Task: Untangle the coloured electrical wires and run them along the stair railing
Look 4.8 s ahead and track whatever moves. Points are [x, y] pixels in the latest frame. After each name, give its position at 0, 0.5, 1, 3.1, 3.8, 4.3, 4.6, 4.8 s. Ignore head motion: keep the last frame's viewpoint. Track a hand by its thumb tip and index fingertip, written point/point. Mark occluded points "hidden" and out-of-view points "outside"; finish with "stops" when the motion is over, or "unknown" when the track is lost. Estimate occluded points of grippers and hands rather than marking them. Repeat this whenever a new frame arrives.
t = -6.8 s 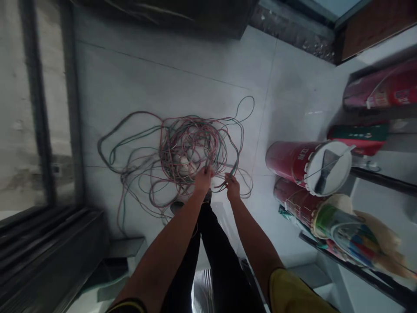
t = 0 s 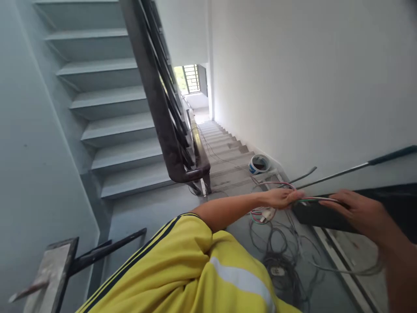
bundle of red and green electrical wires: [277, 203] [221, 142] [253, 170] [288, 217] [314, 218] [218, 113] [212, 112] [283, 176]
right hand: [325, 204]/[324, 202] [277, 199]/[276, 201] [292, 237]/[284, 236] [303, 229]/[300, 225] [318, 227]/[321, 217] [321, 262]/[321, 265] [332, 272]/[339, 281] [317, 263]/[329, 265]

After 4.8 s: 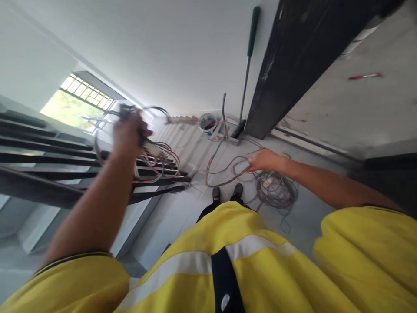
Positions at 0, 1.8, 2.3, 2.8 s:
bundle of red and green electrical wires: [140, 148] [242, 160] [243, 155] [245, 149]
right hand: [246, 172]/[254, 166] [267, 168]/[263, 177] unknown

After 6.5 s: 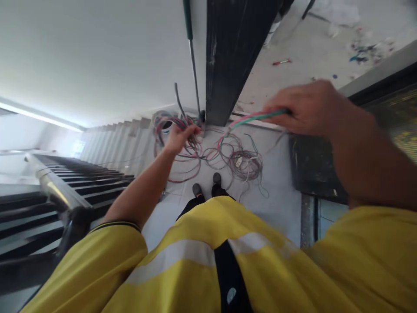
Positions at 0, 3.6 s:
bundle of red and green electrical wires: [179, 143] [195, 133]
left hand: [196, 124]/[198, 129] [216, 154]/[217, 143]
right hand: [261, 116]/[259, 115] outside

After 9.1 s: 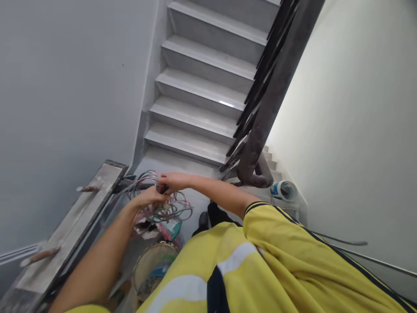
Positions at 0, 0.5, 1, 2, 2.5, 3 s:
bundle of red and green electrical wires: [163, 198] [77, 141] [145, 108] [232, 130] [227, 120] hidden
right hand: [167, 192]/[163, 188] [184, 137]/[181, 137] [229, 107]/[229, 107] [254, 134]/[255, 134] [238, 137]/[237, 133] [249, 141]/[250, 139]

